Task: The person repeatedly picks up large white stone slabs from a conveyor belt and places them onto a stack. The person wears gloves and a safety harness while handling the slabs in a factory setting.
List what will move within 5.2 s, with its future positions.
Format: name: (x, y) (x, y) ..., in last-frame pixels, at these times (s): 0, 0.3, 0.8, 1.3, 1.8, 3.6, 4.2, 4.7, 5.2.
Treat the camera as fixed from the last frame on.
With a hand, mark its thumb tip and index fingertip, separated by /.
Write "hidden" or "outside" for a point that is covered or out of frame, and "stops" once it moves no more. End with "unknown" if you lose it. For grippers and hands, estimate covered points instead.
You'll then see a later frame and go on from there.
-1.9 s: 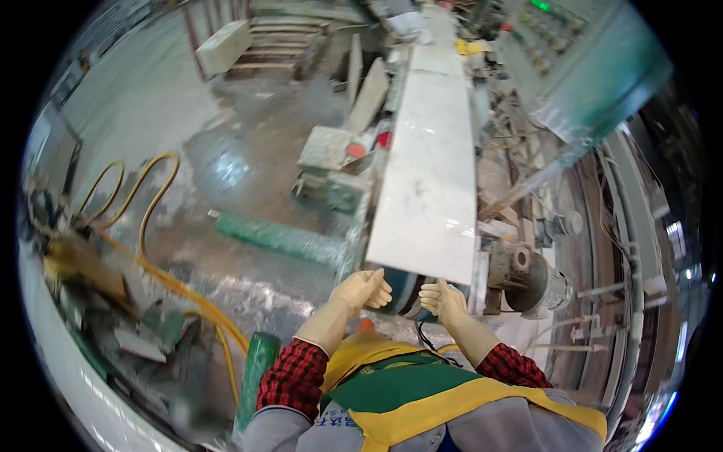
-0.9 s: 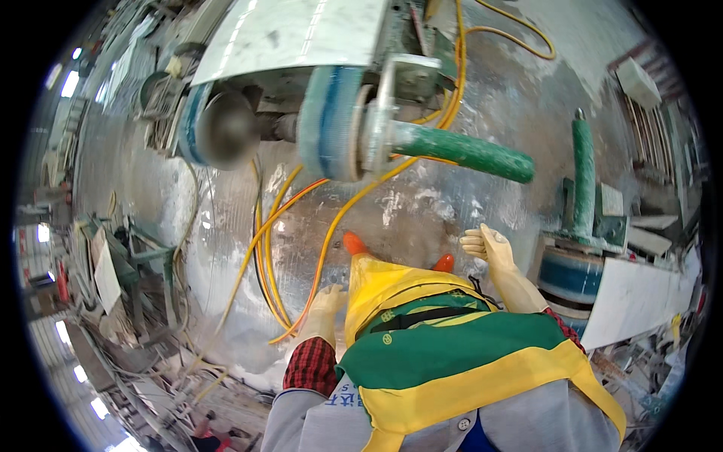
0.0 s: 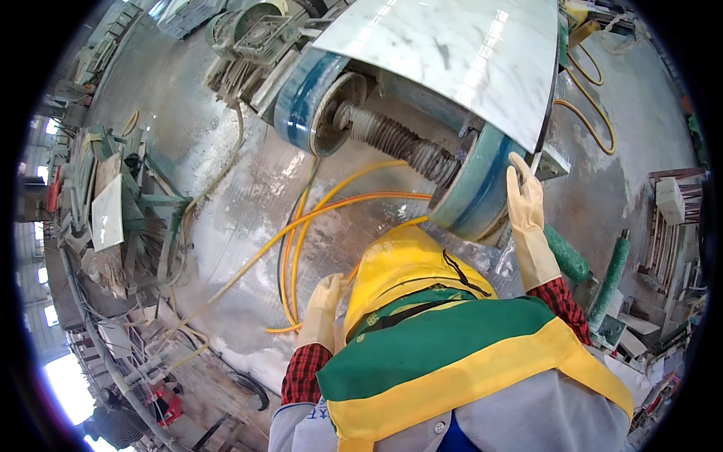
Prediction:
left hand: (336, 275)/(340, 276) (312, 261)/(315, 264) (299, 97)/(295, 88) (353, 66)/(356, 47) (348, 72)/(351, 54) (338, 76)/(340, 63) (337, 78)/(339, 65) (337, 85)/(339, 69) (338, 89)/(339, 71)
right hand: (510, 169)/(513, 156) (500, 145)/(509, 128) (500, 149)/(506, 129) (511, 144)/(517, 128) (504, 146)/(513, 131) (496, 140)/(510, 129) (501, 141)/(513, 130) (500, 148)/(512, 136) (504, 149)/(512, 139)

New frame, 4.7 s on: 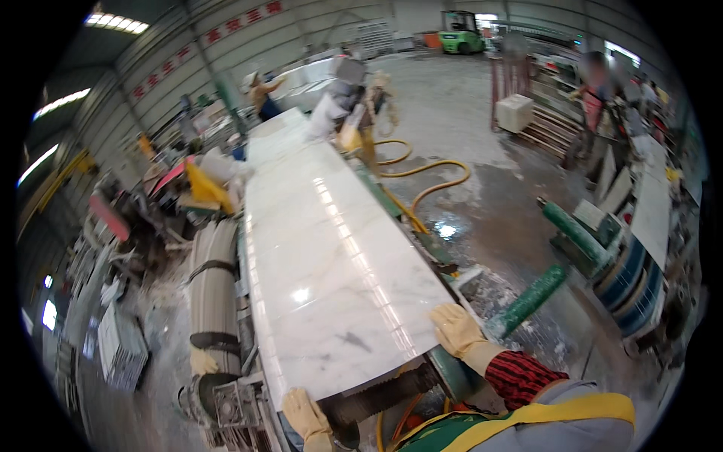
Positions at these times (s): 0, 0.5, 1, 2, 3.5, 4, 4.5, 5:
left hand: (312, 403)/(300, 393) (315, 405)/(302, 394) (301, 400)/(296, 393) (300, 389)/(289, 379) (305, 391)/(294, 383) (305, 394)/(294, 385) stops
right hand: (436, 330)/(433, 315) (439, 330)/(435, 318) (437, 331)/(437, 323) (443, 326)/(438, 321) (457, 326)/(449, 315) (459, 327)/(450, 315) (462, 330)/(450, 313) (444, 322)/(434, 301)

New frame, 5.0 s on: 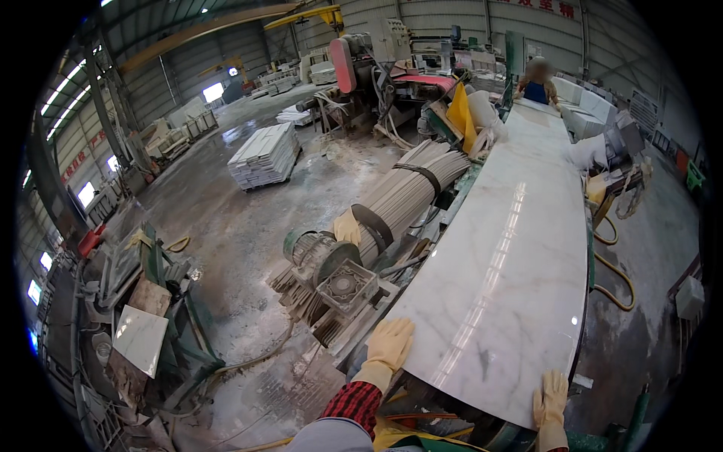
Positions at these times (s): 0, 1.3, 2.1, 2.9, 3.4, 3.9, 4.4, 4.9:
white marble slab with dark grey streak: (483, 348) (483, 348) (470, 355) (449, 357) (447, 350) (441, 344) (463, 374) (490, 388)
left hand: (411, 339)/(413, 325) (405, 345)/(406, 333) (403, 342)/(411, 324) (420, 372)/(429, 361) (453, 393)/(459, 389) (439, 405)/(452, 394) (411, 411)/(427, 400) (421, 386)/(440, 373)
right hand: (537, 395)/(549, 374) (545, 382)/(556, 364) (526, 429)/(544, 412) (506, 406)/(509, 383) (546, 418)/(531, 386) (550, 412)/(542, 383) (486, 434)/(486, 416) (465, 446)/(476, 427)

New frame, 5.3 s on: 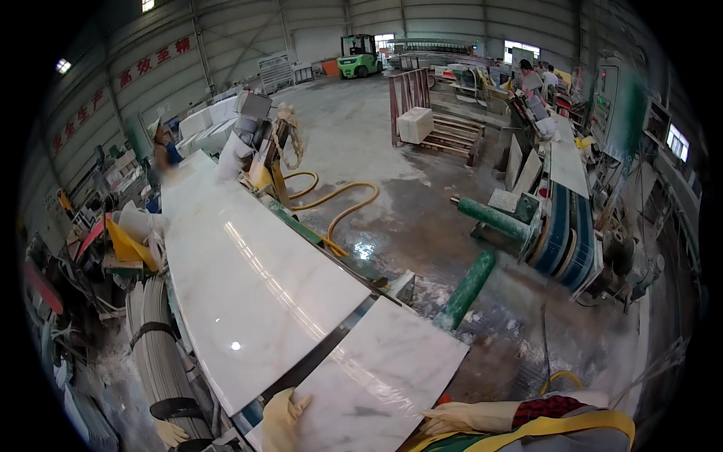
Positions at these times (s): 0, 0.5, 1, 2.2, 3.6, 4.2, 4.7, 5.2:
white marble slab with dark grey streak: (367, 386) (388, 376) (483, 284) (576, 240) (578, 202) (579, 195) (579, 191) (575, 197)
left hand: (298, 392)/(294, 389) (296, 409)/(289, 413) (383, 318)/(372, 337) (533, 257)/(522, 269) (539, 256)/(543, 269) (540, 246)/(545, 257) stops
right hand: (427, 413)/(423, 422) (431, 421)/(419, 421) (490, 314)/(480, 310) (589, 281)/(584, 264) (580, 286)/(568, 295) (581, 274)/(571, 279) (582, 271)/(572, 276) (579, 267)/(570, 277)

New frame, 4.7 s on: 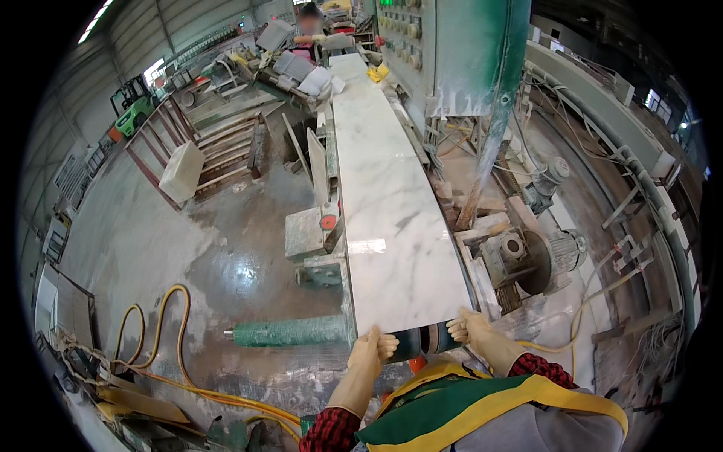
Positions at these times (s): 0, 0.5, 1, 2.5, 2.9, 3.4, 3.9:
white marble slab with dark grey streak: (398, 237) (382, 263) stops
left hand: (374, 325)/(390, 336) (366, 332)/(385, 344) outside outside outside outside unknown
right hand: (462, 307)/(449, 324) (455, 305)/(446, 324) (416, 335)/(417, 353) outside outside outside outside

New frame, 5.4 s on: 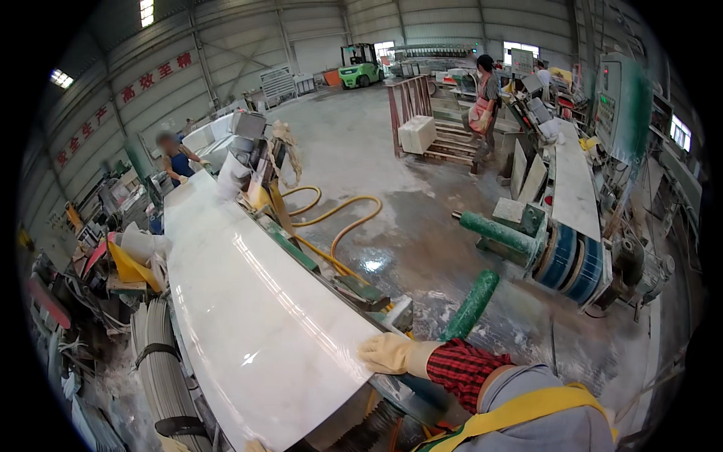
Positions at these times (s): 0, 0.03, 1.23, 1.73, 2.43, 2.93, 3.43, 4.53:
left hand: (269, 449)/(255, 441) (270, 450)/(256, 441) outside/(264, 449) outside/(265, 450) outside outside outside outside
right hand: (372, 367)/(365, 358) (372, 367)/(365, 358) (375, 368)/(368, 360) (377, 368)/(370, 360) (379, 370)/(370, 362) (380, 371)/(372, 365) (381, 375)/(372, 365) (387, 375)/(376, 367)

